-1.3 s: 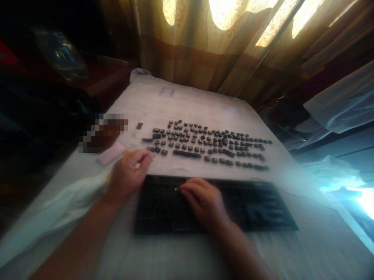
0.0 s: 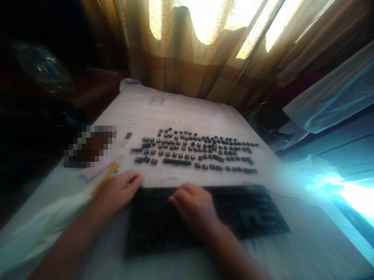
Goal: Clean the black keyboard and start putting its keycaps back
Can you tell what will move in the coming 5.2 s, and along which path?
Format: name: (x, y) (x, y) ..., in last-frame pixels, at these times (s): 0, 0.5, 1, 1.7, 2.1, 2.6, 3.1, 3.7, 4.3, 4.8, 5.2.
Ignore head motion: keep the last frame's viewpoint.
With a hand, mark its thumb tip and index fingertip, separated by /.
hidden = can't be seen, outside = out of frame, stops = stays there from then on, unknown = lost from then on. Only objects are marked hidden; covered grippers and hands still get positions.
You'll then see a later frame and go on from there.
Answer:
small cotton swab: (169, 200) (187, 199) (189, 197) (182, 199) (181, 200) stops
black keyboard: (203, 218) (222, 216) (223, 212) stops
left hand: (143, 177)/(140, 186) (156, 181)/(156, 184) (151, 178)/(151, 180) (152, 178)/(152, 183) stops
right hand: (173, 194)/(176, 203) (192, 192)/(193, 201) (192, 193)/(194, 203) (187, 197)/(187, 204) (187, 198)/(185, 202) (185, 196)/(189, 207) (184, 197)/(188, 205) (185, 197)/(183, 200) (185, 198)/(182, 198) (185, 198)/(185, 204) (185, 199)/(182, 205)

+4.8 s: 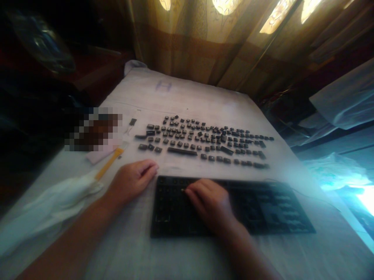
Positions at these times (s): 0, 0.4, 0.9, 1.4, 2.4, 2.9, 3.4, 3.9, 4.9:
small cotton swab: (184, 191) (182, 191) (178, 190) (177, 189) (176, 188) (178, 188) (171, 188) stops
right hand: (188, 188)/(187, 194) (188, 190)/(185, 195) (181, 188)/(181, 194) (180, 188)/(179, 193) (178, 184)/(180, 186) (182, 185)/(180, 188) (179, 189)/(175, 191) (175, 188)/(175, 194) (171, 185)/(177, 192)

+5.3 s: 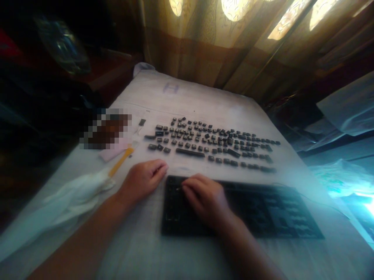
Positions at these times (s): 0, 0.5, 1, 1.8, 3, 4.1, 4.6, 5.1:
small cotton swab: (180, 187) (173, 189) (173, 188) (171, 188) (174, 199) (177, 199) (172, 199) (172, 198)
right hand: (186, 186)/(181, 189) (178, 188)/(174, 189) (176, 189)/(176, 194) (175, 183)/(180, 193) (179, 198)/(177, 200) (184, 198)/(180, 203) (174, 198)/(174, 201) (174, 193)/(181, 205)

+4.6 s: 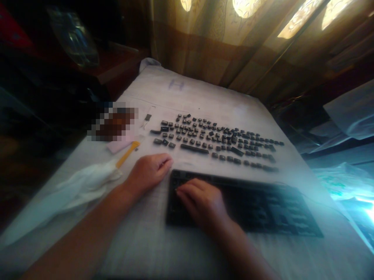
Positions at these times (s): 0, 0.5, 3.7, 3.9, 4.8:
small cotton swab: (176, 191) (176, 191) (206, 192) (205, 188) (206, 183)
right hand: (179, 190)/(178, 193) (180, 185)/(185, 197) (212, 192)/(208, 197) (212, 189)/(206, 193) (212, 183)/(208, 188)

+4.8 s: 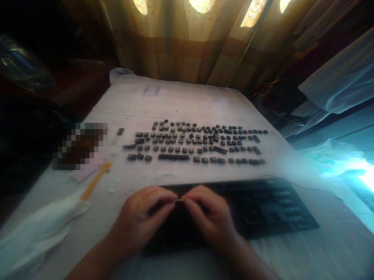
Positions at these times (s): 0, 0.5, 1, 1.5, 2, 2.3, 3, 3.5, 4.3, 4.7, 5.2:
small cotton swab: (180, 201) (178, 200) (178, 201) (177, 203) (173, 207) (176, 207) (175, 209) (173, 211) (172, 211) (173, 210) (183, 206)
left hand: (171, 202)/(176, 200) (169, 200)/(171, 203) (169, 202)/(173, 202) (171, 201)/(174, 205) (165, 204)/(168, 213) (169, 204)/(169, 215) (142, 172)/(148, 175) (146, 174)/(152, 175) stops
right hand: (187, 200)/(183, 207) (187, 201)/(183, 207) (186, 202)/(180, 208) (184, 203)/(180, 211) (178, 210)/(175, 220) (180, 207)/(178, 214) (182, 206)/(178, 213) (178, 208)/(176, 215) (174, 208)/(180, 217) (175, 207)/(181, 218) (189, 202)/(190, 213)

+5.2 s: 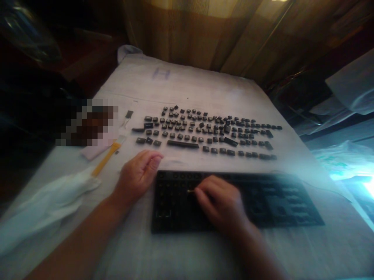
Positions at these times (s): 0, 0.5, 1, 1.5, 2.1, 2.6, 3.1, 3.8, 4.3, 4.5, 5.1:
small cotton swab: (192, 191) (189, 193) (189, 193) (188, 192) (200, 190) (197, 193) (196, 190) (198, 191) (207, 191) (206, 193) (204, 192)
right hand: (198, 187)/(198, 198) (195, 190)/(194, 196) (192, 191)/(192, 197) (190, 189)/(196, 200) (206, 184)/(207, 197) (201, 188)/(202, 198) (200, 188)/(200, 196) (203, 186)/(205, 198) (213, 188)/(213, 198) (211, 188)/(210, 198) (207, 189)/(207, 198)

